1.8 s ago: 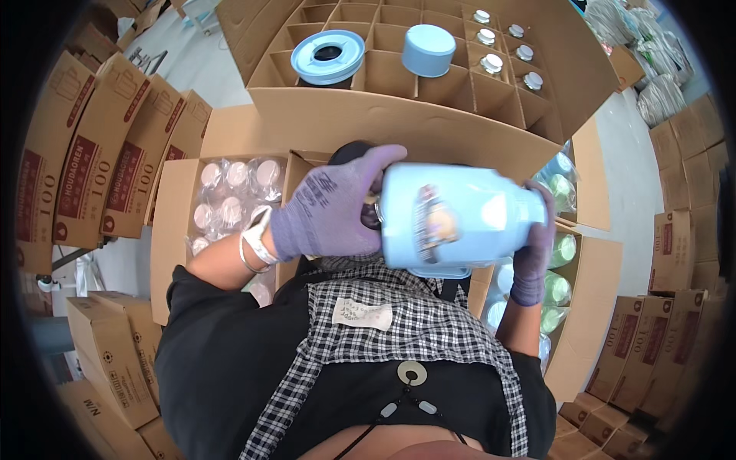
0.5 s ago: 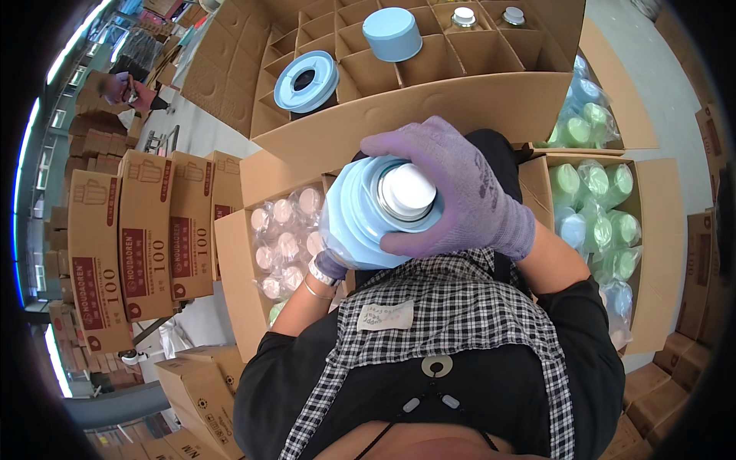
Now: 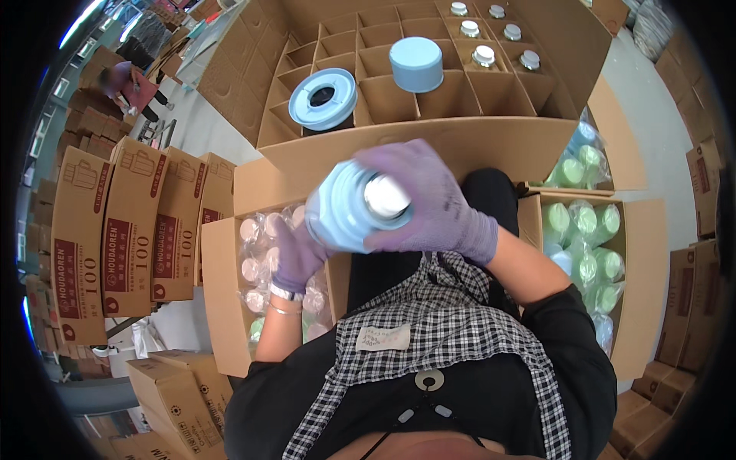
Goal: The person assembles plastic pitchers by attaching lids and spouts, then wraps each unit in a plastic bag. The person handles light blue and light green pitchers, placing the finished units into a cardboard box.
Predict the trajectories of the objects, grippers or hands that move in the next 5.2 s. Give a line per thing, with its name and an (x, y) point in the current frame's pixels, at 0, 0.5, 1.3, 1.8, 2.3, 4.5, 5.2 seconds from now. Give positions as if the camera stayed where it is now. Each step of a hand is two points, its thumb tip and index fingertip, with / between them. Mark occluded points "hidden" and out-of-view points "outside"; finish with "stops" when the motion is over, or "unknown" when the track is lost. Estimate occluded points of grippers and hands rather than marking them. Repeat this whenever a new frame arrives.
light blue pitcher body: (351, 207) (310, 209) (329, 218) (322, 216) (344, 201) (495, 263) (495, 263)
light blue cup-shaped lid: (416, 64) (448, 84) (513, 284) (536, 332) (441, 271) (495, 303) (508, 332)
silver vacuum liner with white stopper: (385, 198) (316, 186) (337, 204) (324, 199) (353, 166) hidden hidden
left hand: (295, 219)/(324, 203) (271, 241)/(288, 223) (282, 248)/(298, 230) (282, 248)/(295, 230) (294, 235)/(316, 216) (473, 330)/(525, 269) (497, 346)/(532, 343)
right hand: (376, 231)/(363, 159) (439, 92)/(456, 49) (502, 265)/(528, 234) (531, 328)/(548, 314) (445, 290)/(438, 256) (548, 366)/(537, 351) (521, 340)/(521, 304)

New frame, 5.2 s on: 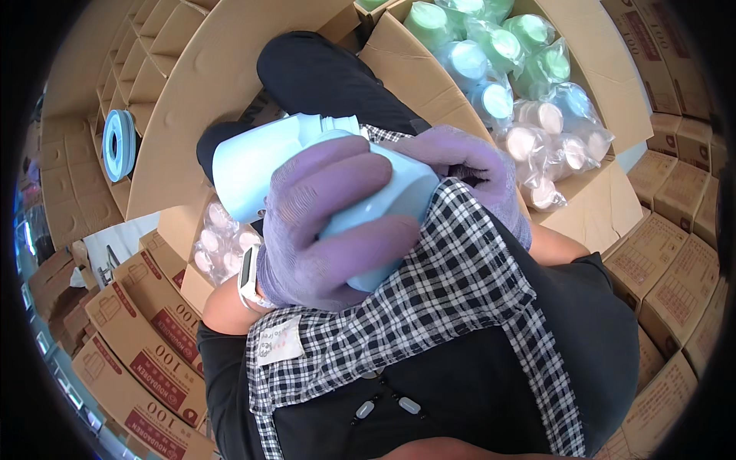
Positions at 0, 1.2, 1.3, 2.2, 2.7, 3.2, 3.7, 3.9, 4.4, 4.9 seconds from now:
light blue pitcher body: (262, 161) (262, 161) (262, 161) (262, 161) (262, 161) (284, 163) (230, 171) (186, 186) (252, 88) (181, 98)
light blue cup-shaped lid: (385, 207) (344, 212) (354, 206) (355, 211) (285, 178) (376, 160) (328, 128) (295, 100) (341, 66) (314, 20)
light blue base ring: (118, 145) (118, 145) (118, 145) (118, 145) (118, 145) (118, 145) (118, 145) (118, 145) (123, 141) (127, 161)
silver vacuum liner with white stopper: hidden hidden (366, 142) (366, 142) (366, 142) hidden hidden hidden (216, 103) hidden
left hand: (397, 228)/(408, 217) (385, 187)/(348, 241) (394, 201)/(351, 249) (387, 224)/(334, 225) (339, 236)/(235, 126) (273, 195)/(244, 171) (206, 202)/(210, 180) (202, 247)/(187, 210) (143, 129)/(107, 131) (120, 193)/(127, 108)
right hand: (425, 200)/(393, 148) (435, 247)/(362, 149) (430, 222)/(371, 156) (418, 210)/(390, 161) (401, 189)/(308, 32) (403, 164)/(373, 119) (358, 161)/(308, 124) (301, 84)/(274, 53) (344, 33)/(311, 37) (318, 44)/outside

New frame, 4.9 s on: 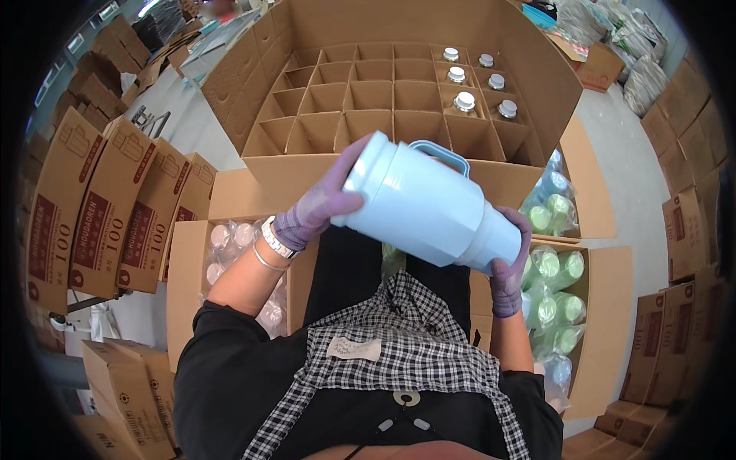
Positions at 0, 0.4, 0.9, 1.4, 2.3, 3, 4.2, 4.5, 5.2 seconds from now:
light blue pitcher body: (428, 207) (423, 222) (416, 232) (377, 252) (394, 239) (429, 234) (382, 232) (372, 261) (411, 276)
light blue cup-shaped lid: (497, 242) (491, 251) (492, 243) (461, 289) (464, 249) (394, 297) (425, 188) (408, 216) (404, 203)
light blue base ring: (361, 178) (356, 198) (335, 226) (308, 216) (321, 230) (450, 175) (381, 283) (369, 310) (401, 306)
clear plastic bag: hidden hidden hidden hidden hidden hidden hidden (530, 341) (454, 169)
left hand: (360, 199)/(376, 140) (363, 238)/(363, 155) (349, 297)/(333, 155) (308, 198)/(350, 200) (330, 302)/(336, 176) (387, 214)/(393, 202) (370, 271)/(379, 275) (363, 295)/(374, 299) (462, 228)/(459, 179)
right hand: (494, 262)/(506, 213) (494, 268)/(500, 217) (497, 253)/(496, 207) (433, 323)/(468, 306) (473, 250)/(461, 220) (404, 303)/(403, 272) (501, 269)/(522, 258) (539, 324)/(547, 331) outside

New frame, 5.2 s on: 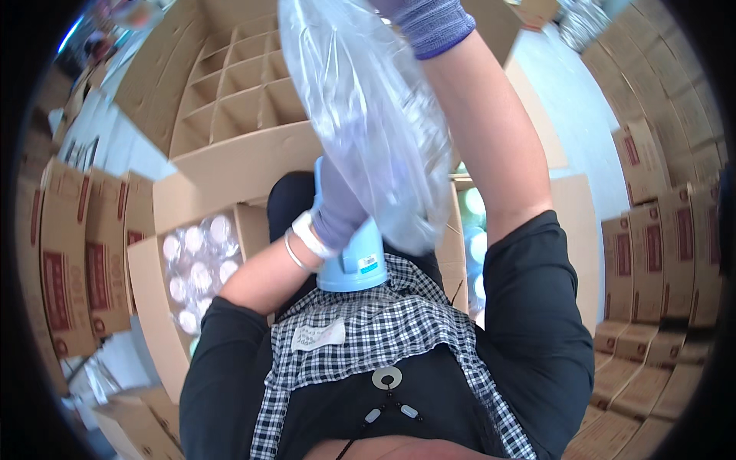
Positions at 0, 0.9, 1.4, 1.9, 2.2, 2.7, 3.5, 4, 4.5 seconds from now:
light blue pitcher body: (354, 247) (342, 245) (342, 245) (342, 245) (342, 245) (342, 245) (518, 263) (496, 267) (499, 273)
light blue cup-shaped lid: (323, 172) (333, 174) (333, 174) (333, 174) (333, 174) (333, 174) (548, 295) (502, 264) hidden
light blue base ring: (353, 283) (349, 297) (349, 297) (349, 297) (349, 297) (349, 297) (490, 229) hidden hidden
clear plastic bag: (370, 121) (331, 167) (343, 216) (330, 197) (333, 198) (347, 235) (510, 256) (496, 267) (499, 273)
left hand: (395, 182)/(379, 129) (318, 188)/(307, 189) (328, 268)/(329, 254) (330, 245)/(333, 234) (329, 244)/(333, 232) (316, 319)/(333, 315) (386, 241)/(399, 209) (364, 248)/(371, 214) (316, 223)/(315, 190)
right hand: outside (384, 201)/(382, 199) (395, 280)/(388, 281) (366, 225)/(367, 219) (369, 231)/(369, 225) (405, 305)/(406, 298) (496, 291)/(494, 288) (484, 291)/(488, 286) (495, 243)/(517, 223)

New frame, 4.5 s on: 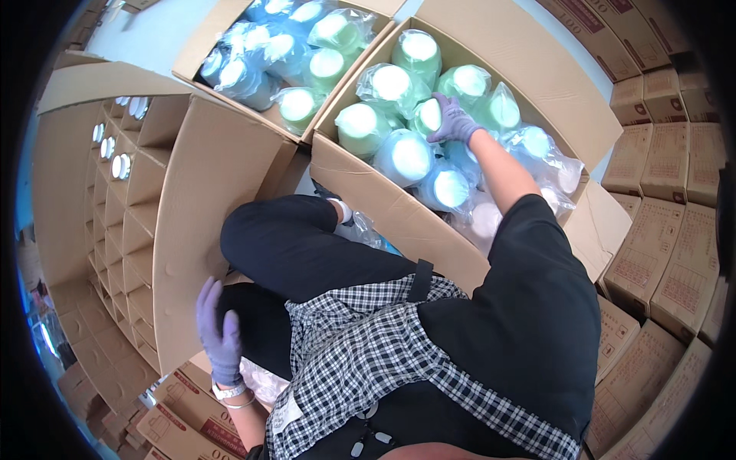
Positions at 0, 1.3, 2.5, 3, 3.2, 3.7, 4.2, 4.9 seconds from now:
light green pitcher body: (429, 118) (249, 338) (222, 318) stops
light green base ring: hidden (217, 304) (182, 295) (198, 278) (179, 306) (193, 380) (175, 347) (185, 314)
silver vacuum liner with white stopper: (122, 167) (122, 167) (122, 167) (165, 128) (146, 135) (167, 286) (206, 289) (220, 281)
left hand: (233, 311)/(217, 284) (197, 323)/(206, 283) (193, 329)/(153, 288) (189, 308)/(187, 278) (182, 313)/(179, 290) (166, 308)/(150, 283) (181, 321)/(191, 303) (181, 313)/(184, 291)
right hand: (431, 131)/(434, 94) (255, 340)/(221, 325) (205, 297)/(188, 278) (165, 142)/(158, 126) (128, 142)/(122, 126) (206, 271)/(151, 219) (212, 292)/(207, 267) (239, 284)/(223, 284)

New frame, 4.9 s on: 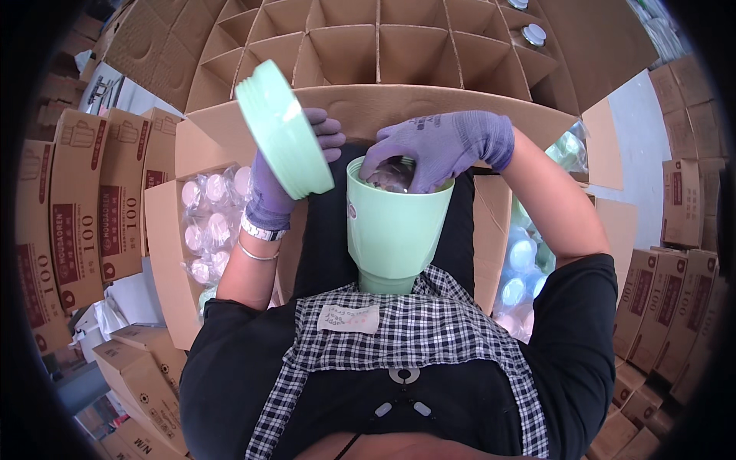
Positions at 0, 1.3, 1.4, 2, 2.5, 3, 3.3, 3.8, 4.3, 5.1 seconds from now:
light green pitcher body: (396, 230) (396, 232) (393, 234) (394, 241) (384, 244) (387, 243) (385, 259) (367, 262) (373, 258) (399, 261)
light green base ring: (285, 130) (396, 165) (395, 165) (385, 181) (379, 166) (389, 169) (387, 176) (360, 178) (365, 181) (425, 209)
left hand: (289, 125)/(314, 114) (373, 201)/(378, 178) (367, 208)/(371, 182) (398, 244)/(397, 197) (324, 129)/(369, 152) (351, 178)/(369, 146) (352, 142)/(374, 131) (373, 176)/(358, 162) (381, 168)/(357, 161) (396, 164)/(416, 165)
right hand: (403, 203)/(370, 172) (448, 178)/(415, 154) (444, 192)/(416, 155) (428, 161)/(396, 169) (407, 194)/(408, 164) (413, 180)/(405, 171) (396, 239)/(394, 195) (371, 244)/(361, 200) (394, 227)/(381, 201) (460, 268)/(472, 240)

